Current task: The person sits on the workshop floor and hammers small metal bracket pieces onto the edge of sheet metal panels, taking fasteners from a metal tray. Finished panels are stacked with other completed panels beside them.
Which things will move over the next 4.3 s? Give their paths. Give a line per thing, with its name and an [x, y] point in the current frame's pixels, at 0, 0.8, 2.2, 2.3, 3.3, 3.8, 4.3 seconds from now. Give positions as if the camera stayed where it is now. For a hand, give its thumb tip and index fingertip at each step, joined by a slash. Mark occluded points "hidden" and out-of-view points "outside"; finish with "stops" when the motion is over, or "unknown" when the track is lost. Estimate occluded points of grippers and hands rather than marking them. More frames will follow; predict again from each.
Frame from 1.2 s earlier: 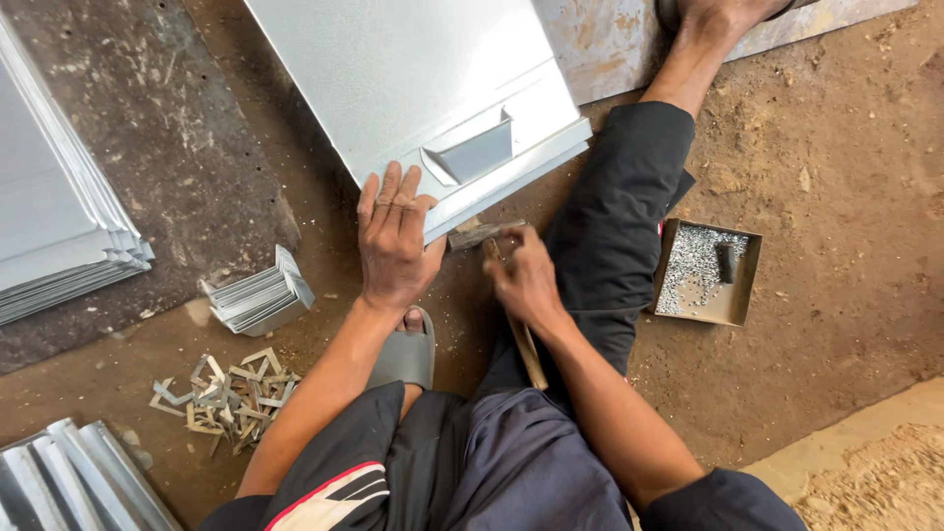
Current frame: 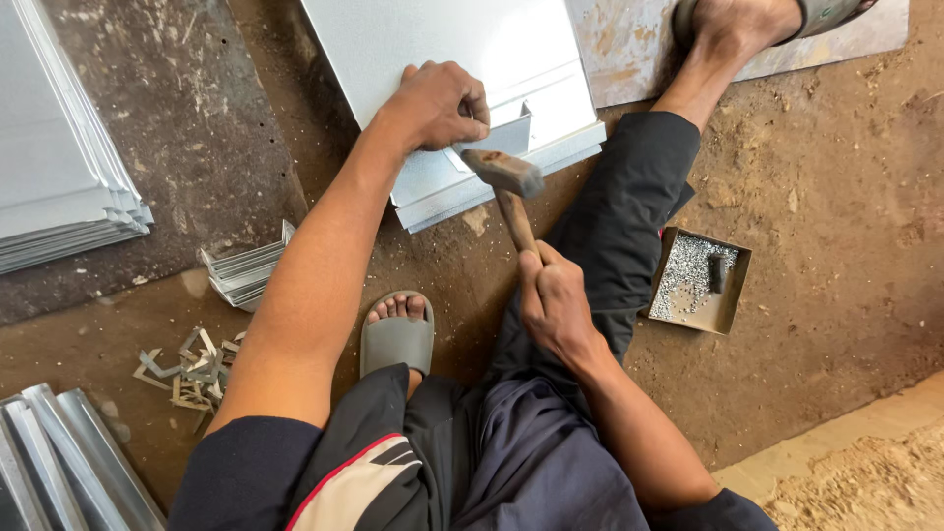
wooden-handled hammer: [519, 229] [547, 219] [498, 217] [534, 224] [494, 281] [506, 291] [506, 291]
sheet metal panel with bracket: [460, 89] [462, 88] [457, 68] [461, 73] [460, 87] stops
left hand: [482, 137]/[480, 130] [483, 140]/[484, 132] [480, 140]/[482, 128] [480, 137]/[484, 126] [481, 135]/[479, 117] [473, 141]/[465, 126] [462, 228]/[452, 191]
right hand: [524, 251]/[529, 278] [536, 249]/[532, 283] [509, 251]/[515, 272] [526, 256]/[528, 275] [489, 306]/[513, 329] [677, 288]/[689, 279] [718, 296]/[702, 326]

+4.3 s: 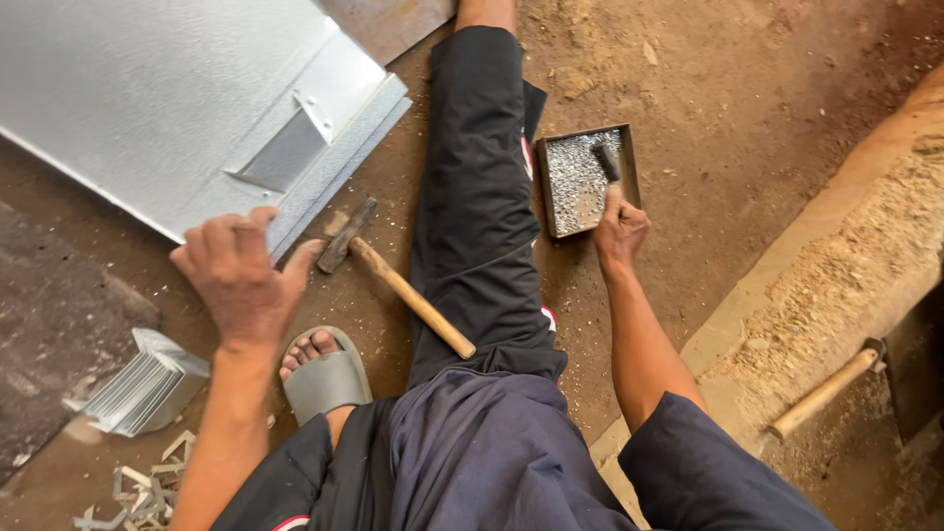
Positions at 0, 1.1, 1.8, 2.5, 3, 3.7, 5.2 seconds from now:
wooden-handled hammer: [395, 283] [395, 283] [355, 213] [318, 214] [339, 219] [372, 239] [377, 249]
sheet metal panel with bracket: [199, 103] [192, 72] [197, 80] [217, 92] [227, 90] [221, 83] outside
left hand: [310, 243]/[266, 215] [265, 223]/[222, 189] [316, 235]/[286, 206] [310, 235]/[278, 206] [309, 237]/[281, 206] [301, 235]/[278, 205] [62, 286]/outside
right hand: [608, 179]/[607, 215] [335, 209]/[339, 187] [391, 248]/[412, 275] [361, 244]/[376, 257] [372, 236]/[380, 283] [362, 256]/[376, 269] [381, 273]/[403, 283]

